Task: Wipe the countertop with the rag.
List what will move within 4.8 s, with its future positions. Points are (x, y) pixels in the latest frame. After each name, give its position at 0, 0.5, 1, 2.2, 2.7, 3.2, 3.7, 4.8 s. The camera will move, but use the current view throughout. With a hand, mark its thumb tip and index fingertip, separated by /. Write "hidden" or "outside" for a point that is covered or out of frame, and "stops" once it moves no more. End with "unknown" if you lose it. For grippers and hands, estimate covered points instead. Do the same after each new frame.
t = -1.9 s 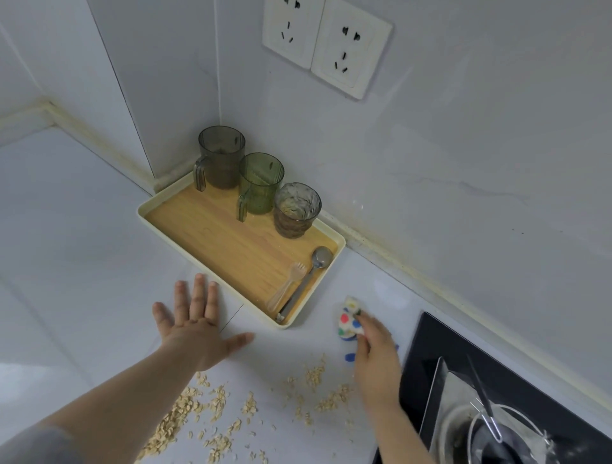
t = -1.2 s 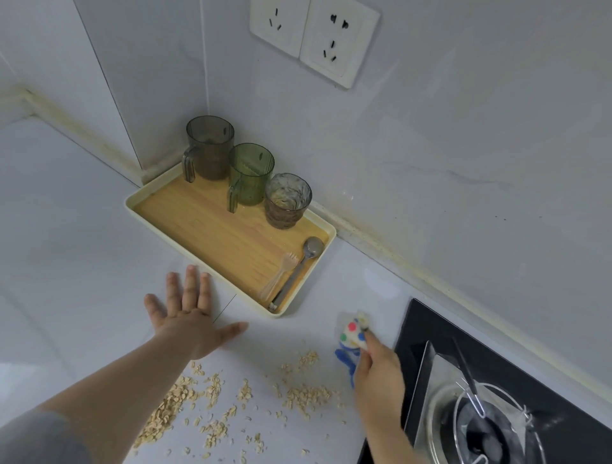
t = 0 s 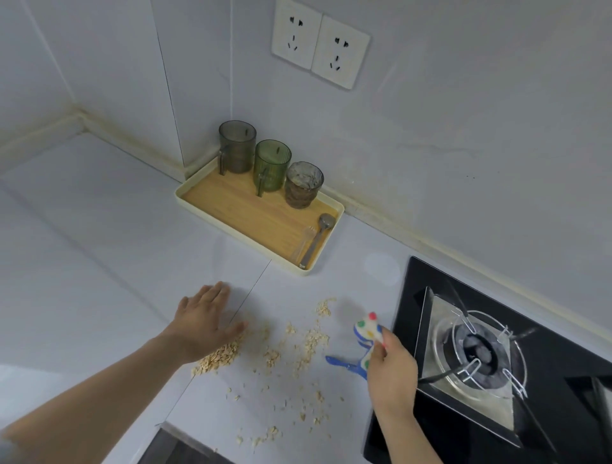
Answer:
polka-dot rag with blue trim: (367, 339) (322, 355) (328, 405) (251, 454) (205, 452) (207, 418) (235, 418) (218, 390)
left hand: (250, 321)/(228, 281) (231, 368)/(208, 304) (218, 405)/(200, 325) outside/(162, 369) outside/(137, 388) outside/(130, 384) outside/(126, 398) (153, 432)/(133, 381)
right hand: (381, 342)/(378, 325) (337, 359)/(333, 340) (337, 417)/(343, 393) (270, 458)/(266, 430) (221, 463)/(213, 444) (224, 416)/(217, 394) (248, 429)/(243, 411) (235, 381)/(229, 391)

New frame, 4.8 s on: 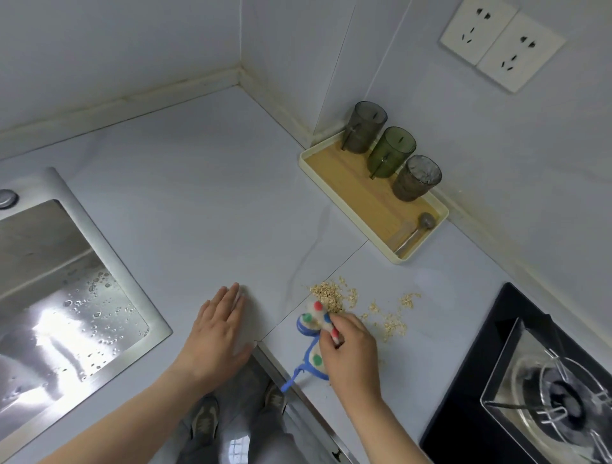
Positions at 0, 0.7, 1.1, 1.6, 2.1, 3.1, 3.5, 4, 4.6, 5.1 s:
polka-dot rag with blue trim: (316, 332) (309, 293) (347, 322) (341, 283) (411, 301) (421, 328) (388, 351) (407, 379) (422, 454) outside
pile of oat flakes: (342, 298) (345, 340) (358, 359) stops
left hand: (252, 346)/(241, 300) (270, 338)/(247, 281) (287, 323)/(265, 275) (304, 333)/(280, 280) (311, 333)/(281, 281) (307, 334)/(283, 281) (298, 337)/(281, 283) (292, 347)/(286, 303) outside/(276, 406) outside
right hand: (330, 331)/(326, 336) (328, 287)/(310, 286) (368, 311)/(346, 306) (360, 279)/(342, 274) (429, 300)/(413, 287) (435, 333)/(426, 315) (403, 359)/(396, 343) (417, 383)/(414, 364) (432, 436)/(423, 446) outside

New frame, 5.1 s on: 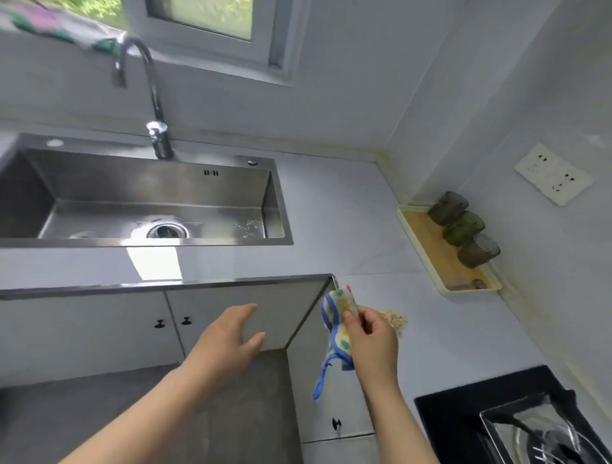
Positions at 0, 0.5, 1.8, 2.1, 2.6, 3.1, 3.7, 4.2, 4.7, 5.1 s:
polka-dot rag with blue trim: (338, 325) outside outside outside outside outside outside outside outside outside
mesh trash bin with black liner: hidden outside outside outside outside outside outside outside outside (199, 444)
left hand: (262, 329)/(254, 297) outside outside outside outside outside outside outside outside (137, 424)/(139, 411)
right hand: (345, 312)/(342, 321) outside outside outside outside outside outside outside outside outside

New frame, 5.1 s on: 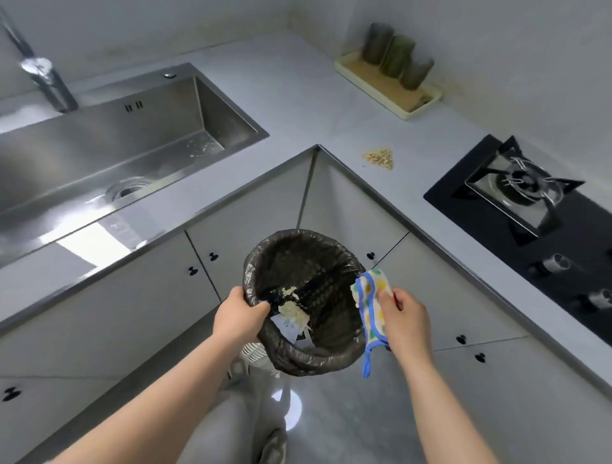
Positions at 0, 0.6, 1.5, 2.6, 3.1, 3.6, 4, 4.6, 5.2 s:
polka-dot rag with blue trim: (373, 306) (381, 218) (408, 144) (354, 187) (394, 130) (351, 149) (338, 188) (400, 182) (334, 186)
mesh trash bin with black liner: (304, 302) (307, 226) (332, 205) (329, 201) stops
pile of oat flakes: (380, 158) (380, 158) (380, 158) (380, 158) (380, 158) (341, 192) (303, 271) stops
left hand: (262, 304)/(255, 299) (291, 215)/(278, 211) (317, 184)/(304, 184) (319, 182)/(306, 181) (316, 184)/(300, 185) stops
right hand: (383, 291)/(389, 313) (389, 207)/(388, 220) (416, 137)/(413, 141) (357, 176)/(353, 179) (399, 123)/(398, 121) (361, 151)/(353, 146) (347, 181)/(334, 182) (408, 179)/(405, 174) (343, 181)/(335, 180)

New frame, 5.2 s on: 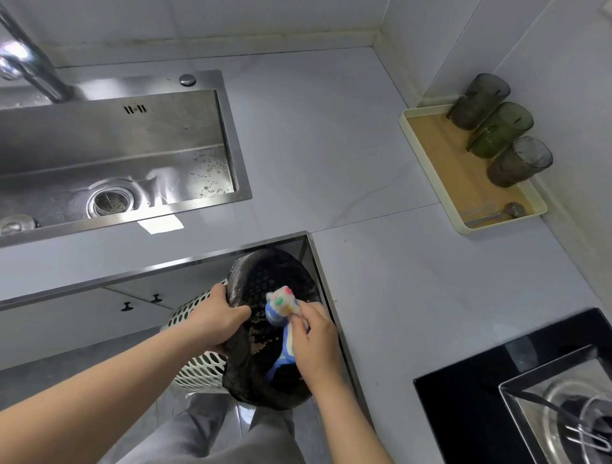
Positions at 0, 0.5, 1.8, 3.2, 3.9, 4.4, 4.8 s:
polka-dot rag with blue trim: (281, 314) (352, 286) (363, 340) (282, 338) outside outside outside
mesh trash bin with black liner: (260, 331) (265, 332) (264, 327) (256, 346) (35, 457) outside outside
left hand: (245, 306)/(234, 296) (246, 306)/(233, 294) (252, 308)/(239, 296) (187, 362)/(178, 351) outside outside outside
right hand: (296, 313)/(289, 303) (364, 290)/(364, 276) (377, 344)/(375, 330) (291, 328)/(282, 332) outside outside outside

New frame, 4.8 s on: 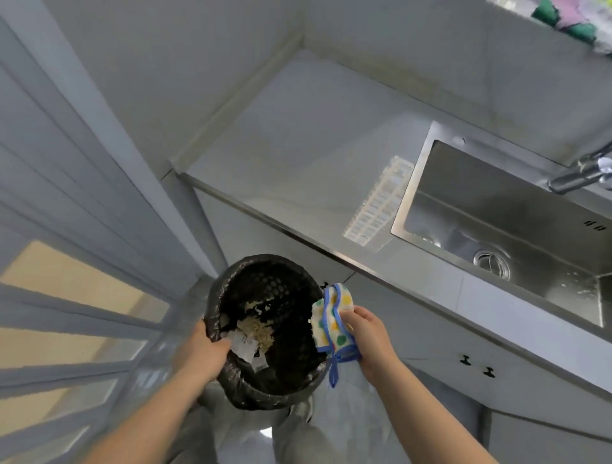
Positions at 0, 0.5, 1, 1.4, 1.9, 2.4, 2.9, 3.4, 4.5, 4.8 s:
polka-dot rag with blue trim: (335, 323) (291, 322) (285, 326) (280, 321) (258, 318) (251, 315) (287, 318) (518, 359) outside outside
mesh trash bin with black liner: (268, 331) (253, 325) (260, 334) (265, 331) (262, 324) (260, 325) (260, 325) (260, 325) hidden hidden
left hand: (227, 335)/(218, 324) (215, 314)/(210, 318) (225, 323)/(222, 327) (226, 325)/(225, 327) (225, 314)/(217, 317) (214, 294)/(210, 296) (253, 279)/(247, 270) (482, 292)/(462, 269) outside/(603, 185) outside
right hand: (341, 314)/(334, 315) (298, 321)/(293, 321) (290, 324)/(287, 328) (284, 317)/(279, 319) (262, 313)/(259, 316) (256, 310)/(252, 316) (287, 309)/(287, 312) (523, 349)/(514, 348) outside outside

